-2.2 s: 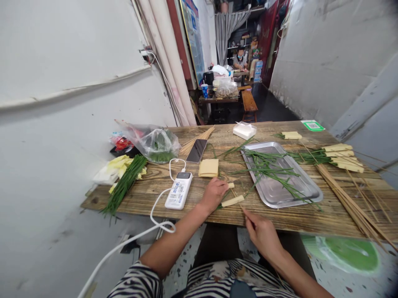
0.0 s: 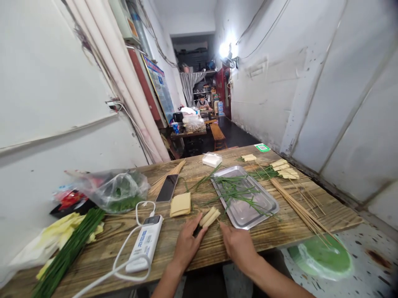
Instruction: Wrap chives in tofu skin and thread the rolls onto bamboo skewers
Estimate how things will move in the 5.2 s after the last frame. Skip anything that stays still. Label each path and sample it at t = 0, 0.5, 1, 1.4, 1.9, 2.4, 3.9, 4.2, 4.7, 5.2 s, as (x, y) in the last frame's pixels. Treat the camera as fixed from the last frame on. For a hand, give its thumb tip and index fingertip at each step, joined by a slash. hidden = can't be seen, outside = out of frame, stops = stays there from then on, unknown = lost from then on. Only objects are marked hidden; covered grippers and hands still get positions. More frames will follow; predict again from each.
bamboo skewer with tofu skin rolls: (210, 218) (249, 202) (239, 193) stops
square tofu skin sheet: (181, 203) (184, 201) (181, 202) (181, 198) (199, 209) (200, 218) (207, 235) (208, 238) stops
left hand: (205, 228)/(204, 213) (183, 207)/(184, 202) (179, 207)/(181, 205) (177, 202)/(180, 202) (193, 213)/(197, 209) (198, 229)/(202, 224) (209, 257)/(212, 235) (209, 237)/(214, 224) (218, 193)/(221, 179) (210, 202)/(214, 195)
right hand: (229, 233)/(220, 222) (264, 214)/(263, 211) (192, 207)/(193, 208) (186, 206)/(186, 202) (200, 207)/(204, 211) (209, 225)/(212, 229) (230, 179)/(229, 178) (243, 179)/(242, 179) (227, 176)/(228, 181) unknown

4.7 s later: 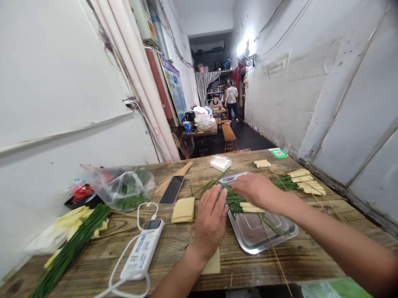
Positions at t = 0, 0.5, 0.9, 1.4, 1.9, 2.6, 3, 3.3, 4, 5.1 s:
small bunch of chives: hidden (215, 211) (210, 203) (218, 211) (219, 212) (209, 210) (207, 209) (214, 214) (206, 211) (209, 222)
left hand: (223, 208)/(227, 192) (213, 218)/(219, 209) (205, 212)/(213, 203) (219, 215)/(222, 226) (219, 215)/(219, 230) (209, 212)/(214, 222) (205, 213)/(213, 210) (214, 217)/(217, 232) (205, 212)/(205, 227) (210, 222)/(205, 242)

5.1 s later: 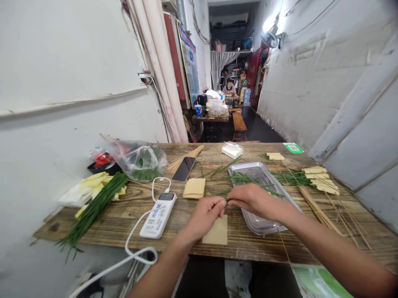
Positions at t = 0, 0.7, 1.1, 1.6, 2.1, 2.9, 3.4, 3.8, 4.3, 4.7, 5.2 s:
small bunch of chives: (225, 201) (218, 202) (222, 198) (230, 206) (215, 198) (214, 198) (218, 194) (227, 224) (212, 228) (202, 205) (203, 201)
left hand: (227, 201)/(221, 218) (215, 204)/(217, 215) (218, 198)/(223, 202) (231, 209)/(227, 226) (215, 201)/(217, 210) (214, 201)/(215, 211) (216, 197)/(222, 200) (221, 224)/(230, 212) (208, 218)/(215, 213) (208, 190)/(213, 194) (214, 189)/(216, 190)
right hand: (228, 204)/(229, 205) (243, 175)/(244, 178) (231, 200)/(240, 204) (236, 210)/(228, 202) (244, 190)/(242, 192) (241, 172)/(244, 176) (235, 174)/(238, 177) unknown

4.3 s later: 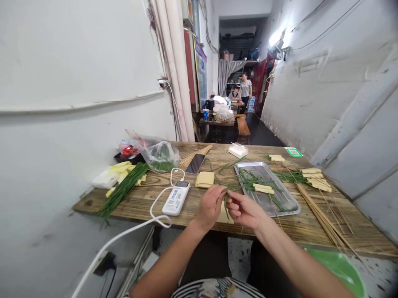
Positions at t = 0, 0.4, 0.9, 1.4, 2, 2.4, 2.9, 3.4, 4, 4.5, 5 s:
small bunch of chives: (226, 200) (216, 187) (217, 184) (225, 189) (231, 200) (233, 203) (235, 207) (227, 228) (236, 219) (243, 213) (239, 211)
left hand: (224, 193)/(229, 190) (222, 175)/(224, 180) (226, 176)/(227, 177) (233, 176)/(233, 183) (241, 186)/(242, 189) (244, 192)/(243, 198) (250, 197)/(248, 204) (253, 207)/(243, 213) (255, 224)/(241, 230) (240, 216)/(243, 222) (238, 214)/(236, 223)
right hand: (225, 192)/(230, 196) (226, 177)/(229, 181) (243, 167)/(245, 171) (232, 181)/(231, 189) (237, 190)/(235, 196) (252, 195)/(243, 180) (254, 198)/(241, 183) (247, 208)/(237, 199) (240, 217)/(245, 221) (247, 209)/(252, 214) (240, 214)/(244, 213)

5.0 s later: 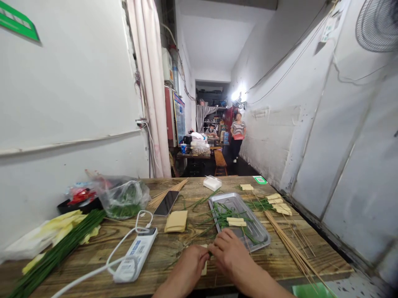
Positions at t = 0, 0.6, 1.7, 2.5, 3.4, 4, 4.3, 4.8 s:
small bunch of chives: (208, 252) (191, 274) (205, 238) (203, 240) (181, 284) (200, 249) (199, 242) (196, 239)
left hand: (207, 256)/(205, 269) (216, 253)/(208, 263) (204, 236)/(201, 251) (202, 235)/(205, 245) (210, 255)/(200, 267) (195, 257)/(198, 264) (190, 246)/(192, 257) (197, 230)/(200, 241)
right hand: (210, 256)/(213, 253) (214, 254)/(215, 260) (211, 237)/(221, 244) (201, 233)/(202, 241) (215, 262)/(213, 264) (215, 243)/(219, 251) (214, 239)/(218, 247) (203, 249)/(201, 254)

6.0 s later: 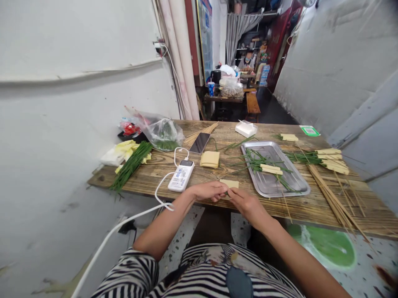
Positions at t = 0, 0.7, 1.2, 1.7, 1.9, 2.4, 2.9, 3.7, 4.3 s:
left hand: (231, 191)/(227, 197) (226, 195)/(229, 196) (225, 199)/(229, 199) (226, 199)/(227, 198) (227, 198)/(228, 199) (224, 195)/(229, 196) (225, 200)/(231, 196) (229, 196)/(230, 198) (228, 198)/(229, 197)
right hand: (233, 199)/(225, 192) (234, 199)/(228, 195) (232, 203)/(229, 199) (230, 199)/(232, 202) (230, 200)/(231, 200) (230, 194)/(231, 200) (231, 194)/(231, 198) (232, 199)/(228, 197) (230, 196)/(233, 201)

